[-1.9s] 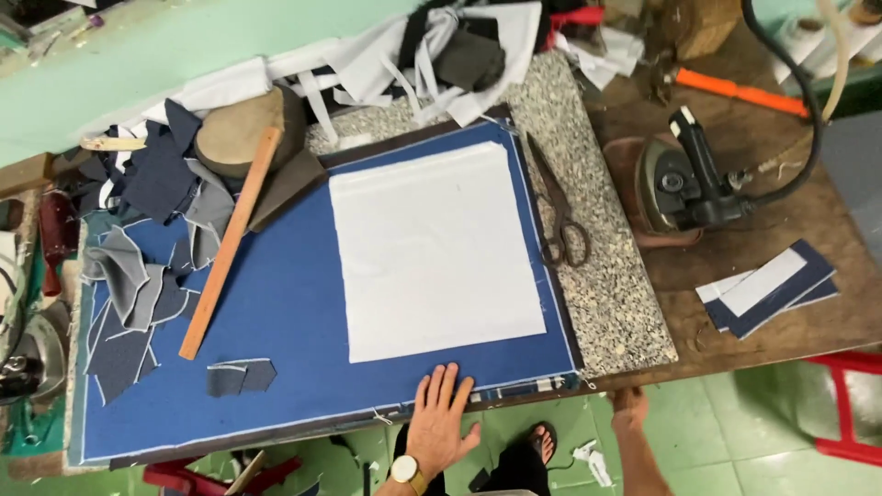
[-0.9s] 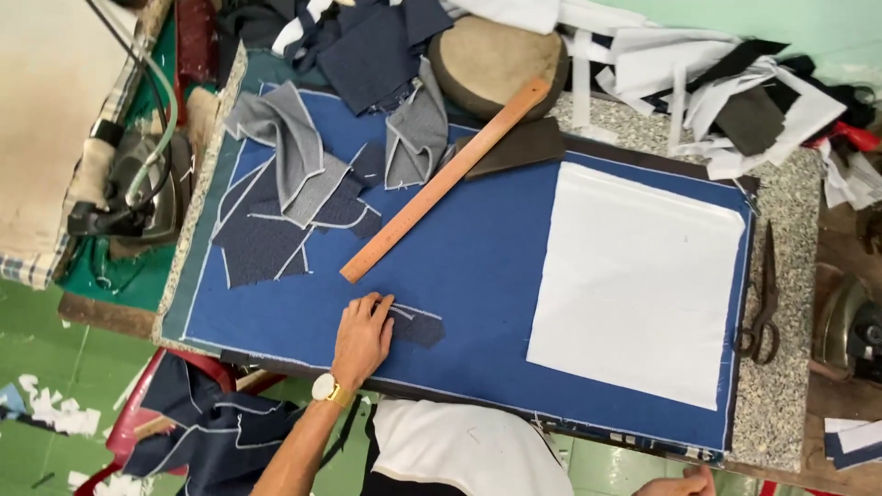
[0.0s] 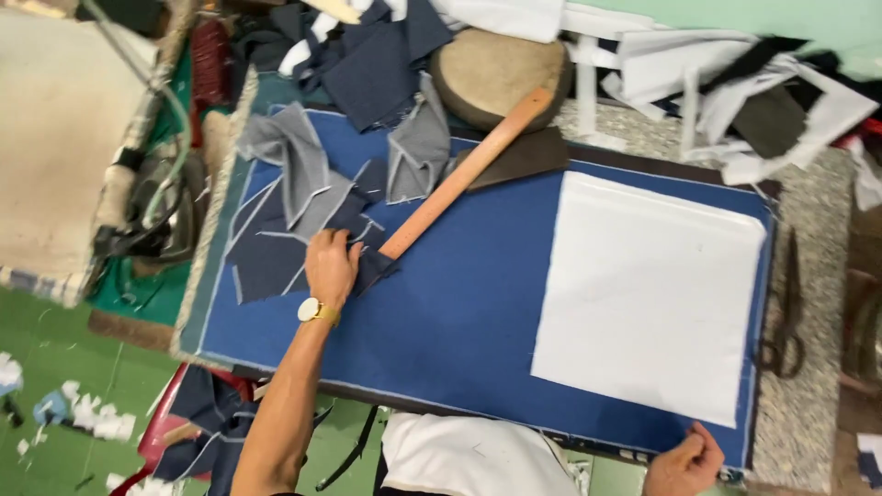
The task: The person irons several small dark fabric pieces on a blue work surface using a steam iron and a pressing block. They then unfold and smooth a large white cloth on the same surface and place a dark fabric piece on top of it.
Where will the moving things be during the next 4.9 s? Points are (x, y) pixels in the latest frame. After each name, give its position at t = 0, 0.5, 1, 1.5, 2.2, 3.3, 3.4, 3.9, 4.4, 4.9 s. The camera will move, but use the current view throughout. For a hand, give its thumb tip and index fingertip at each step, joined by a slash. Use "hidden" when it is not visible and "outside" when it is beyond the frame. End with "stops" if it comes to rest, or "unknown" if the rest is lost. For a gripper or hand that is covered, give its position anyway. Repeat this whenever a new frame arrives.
large white cloth: (648, 296) (648, 296) (639, 296) (639, 301) (637, 309) (641, 318) (641, 318) (624, 319) (631, 331) (588, 190)
small white cloth scrap: hidden hidden hidden hidden hidden (775, 135) (850, 82) (817, 101) stops
left hand: (359, 242)/(348, 233) (309, 227)/(304, 225) (534, 349)/(502, 357) (566, 365)/(544, 359) (571, 329)/(580, 303) (590, 367)/(585, 346) (582, 370)/(577, 351) (559, 319)/(531, 286) (567, 320)/(565, 314) (633, 186)/(625, 155)
right hand: (704, 436)/(697, 427) (683, 382)/(687, 375) (722, 393)/(743, 390) (704, 395)/(709, 394) (711, 361)/(710, 340) outside outside (704, 252)/(726, 221) (702, 287)/(699, 278) (635, 236)/(639, 200)

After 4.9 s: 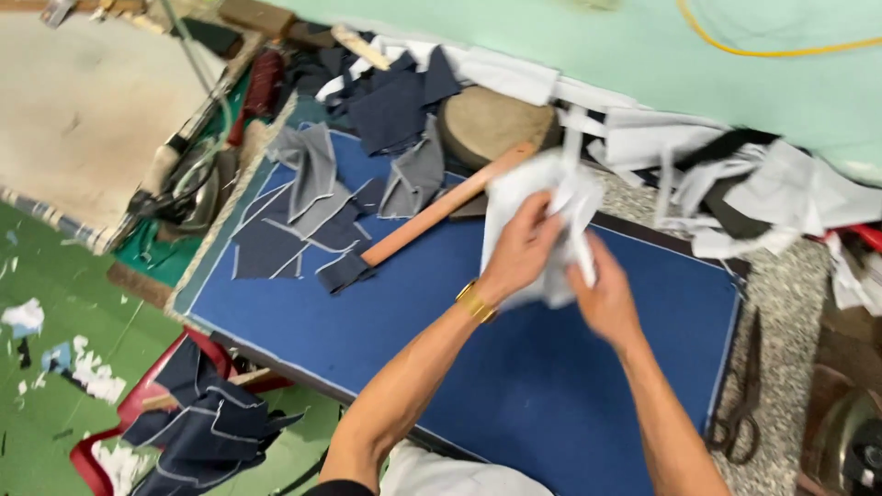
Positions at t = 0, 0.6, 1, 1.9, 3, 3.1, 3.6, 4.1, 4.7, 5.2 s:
large white cloth: (543, 225) (480, 152) stops
long dark fabric piece with white edging: (335, 231) (335, 231) (332, 228) (425, 245) (526, 362) (524, 364) (528, 379) stops
white interfacing strip: (573, 134) (573, 134) (573, 134) (573, 134) (573, 134) (573, 134) (573, 134) (568, 209) (663, 383) (597, 374)
left hand: (560, 215)/(561, 190) (323, 274)/(313, 259) (339, 249)/(331, 236) (436, 256)/(437, 252) (487, 343)/(484, 350) (484, 349)/(482, 347) (476, 365)/(477, 357) (476, 356)/(479, 352) (565, 433)/(573, 395) (545, 396)/(557, 386)
right hand: (570, 267)/(579, 237) (506, 272)/(500, 268) (574, 338)/(567, 331) (665, 447)/(656, 433) (574, 194)/(573, 191) (592, 215)/(589, 211) (558, 199)/(561, 186) (583, 223)/(587, 221) (681, 424)/(678, 412) (638, 424)/(633, 407)

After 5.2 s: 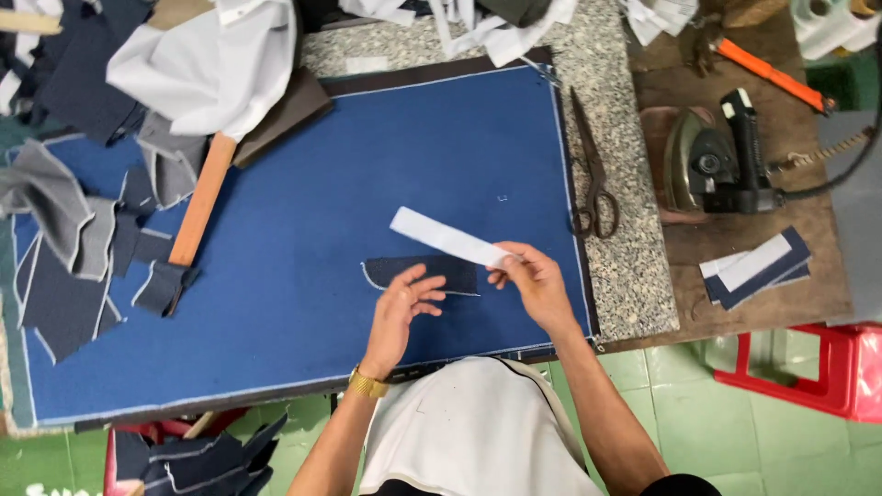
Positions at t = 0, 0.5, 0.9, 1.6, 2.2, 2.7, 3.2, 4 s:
white interfacing strip: (449, 238) (428, 271) (425, 271) (415, 272) stops
steam iron: (718, 163) (718, 163) (718, 163) (718, 163) (718, 163) (721, 169) (695, 269) (512, 275)
left hand: (411, 287)/(425, 270) (384, 275)/(386, 270) (372, 276)/(383, 270) (442, 308)/(428, 275) (458, 302)/(440, 266) stops
right hand: (503, 260)/(495, 247) (477, 272)/(468, 257) (476, 274)/(466, 275) (598, 202)/(597, 189) (712, 125)/(748, 77) (727, 126)/(741, 122) (685, 242)/(692, 227) (470, 302)/(476, 261)

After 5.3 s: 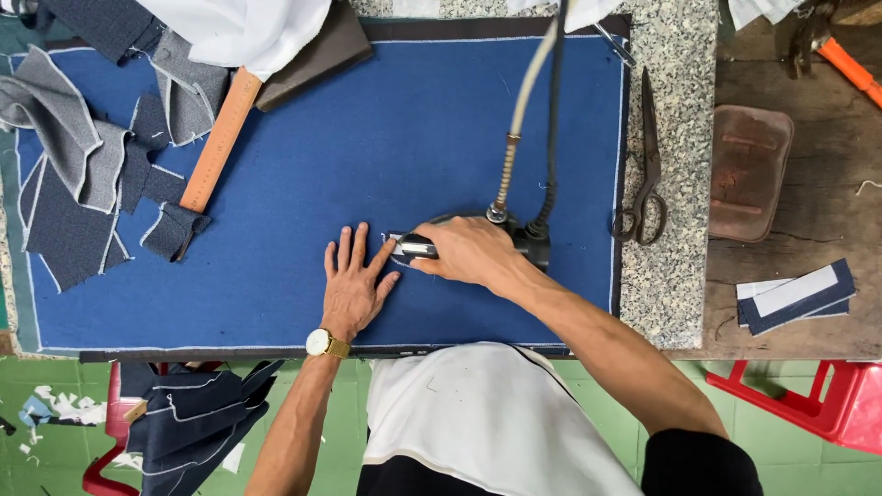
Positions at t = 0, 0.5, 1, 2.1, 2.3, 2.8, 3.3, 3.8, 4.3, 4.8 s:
steam iron: (471, 242) (542, 260) (492, 255) (426, 245) (500, 257) (542, 275) (415, 264) (426, 264) (580, 255) (589, 253)
dark rectangular pressing block: (316, 58) (316, 58) (316, 58) (316, 58) (328, 44) (331, 97) (291, 200) (298, 202) stops
left hand: (399, 274)/(393, 239) (398, 275)/(396, 239) (391, 275)/(391, 238) (311, 125)/(297, 72) (313, 107)/(289, 51) (344, 154)/(309, 101) (301, 239)/(266, 199) (294, 230)/(267, 200) stops
right hand: (417, 257)/(422, 243) (498, 274)/(510, 266) (438, 271)/(454, 265) (363, 254)/(380, 254) (446, 262)/(464, 263) (493, 280)/(517, 278) (336, 290)/(368, 268) (368, 278)/(390, 272) (551, 226)/(572, 233) (561, 222)/(581, 228)

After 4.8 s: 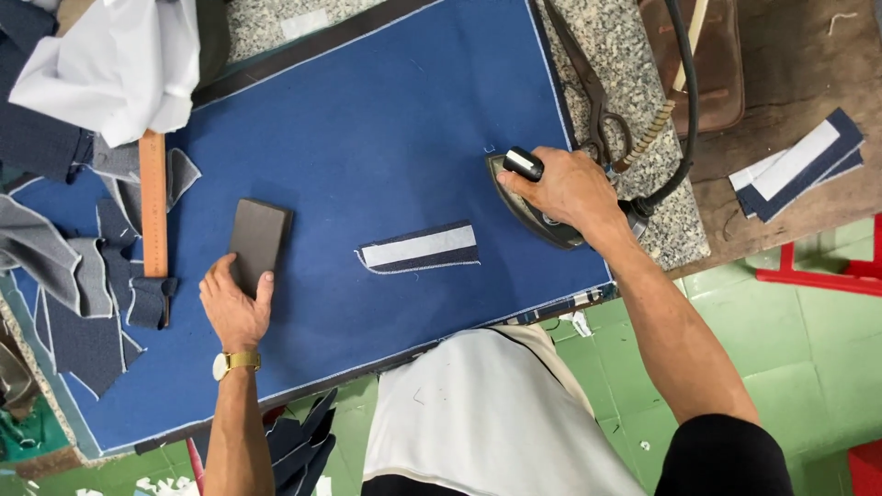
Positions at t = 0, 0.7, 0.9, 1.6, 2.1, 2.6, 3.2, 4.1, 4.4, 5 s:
steam iron: (546, 198) (544, 198) (542, 197) (475, 235) (370, 249) (374, 250) (528, 237) (537, 217) (494, 161) (526, 214)
dark rectangular pressing block: (258, 247) (253, 246) (251, 243) (228, 244) (220, 244) (232, 249) (371, 251) (424, 249) (421, 253) (403, 256)
left hand: (272, 274)/(235, 256) (272, 273)/(234, 257) (272, 272)/(233, 257) (275, 272)/(234, 257) (274, 270)/(232, 254) (285, 275)/(232, 255) (371, 287)/(361, 251) (417, 276)/(424, 240) stops
right hand: (503, 179)/(531, 177) (494, 180)/(522, 161) (493, 181)/(521, 161) (431, 283)/(437, 247) (317, 295)/(330, 272) (322, 296)/(341, 274) (469, 258)/(493, 252) (489, 206)/(510, 195) (436, 138)/(470, 132) (477, 189)/(511, 183)

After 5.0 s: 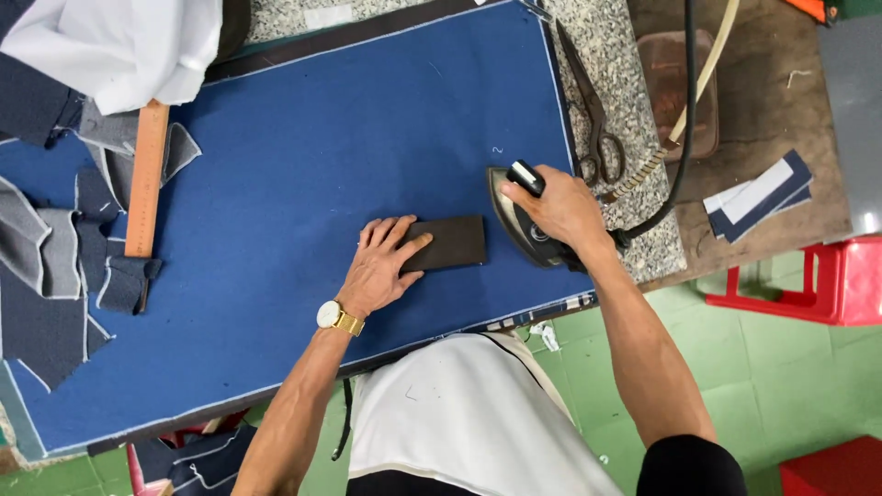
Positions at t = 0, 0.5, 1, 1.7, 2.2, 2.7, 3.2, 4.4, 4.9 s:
long dark fabric piece with white edging: (464, 235) (464, 235) (464, 235) (464, 235) hidden hidden hidden (423, 253) (564, 237)
white interfacing strip: (463, 233) (463, 233) (463, 233) (463, 233) hidden hidden hidden (423, 247) (567, 229)
steam iron: (542, 216) (488, 254) (375, 246) (489, 246) (610, 256) (742, 165) (725, 95) stops
dark rectangular pressing block: (434, 244) (267, 238) (264, 237) (297, 244) (435, 249) (435, 249) (434, 249) (340, 145) (339, 145)
left hand: (420, 272)/(432, 237) (279, 273)/(253, 240) (265, 264)/(245, 240) (301, 279)/(285, 242) (427, 275)/(438, 241) (430, 276)/(441, 239) (431, 277)/(441, 239) (347, 189)/(344, 141) (343, 192)/(337, 140)
right hand: (501, 188)/(526, 187) (431, 276)/(450, 256) (306, 284)/(329, 258) (426, 263)/(445, 259) (557, 261)/(579, 269) (719, 118)/(727, 139) (725, 30)/(732, 77) (410, 258)/(402, 231) (572, 226)/(569, 213)

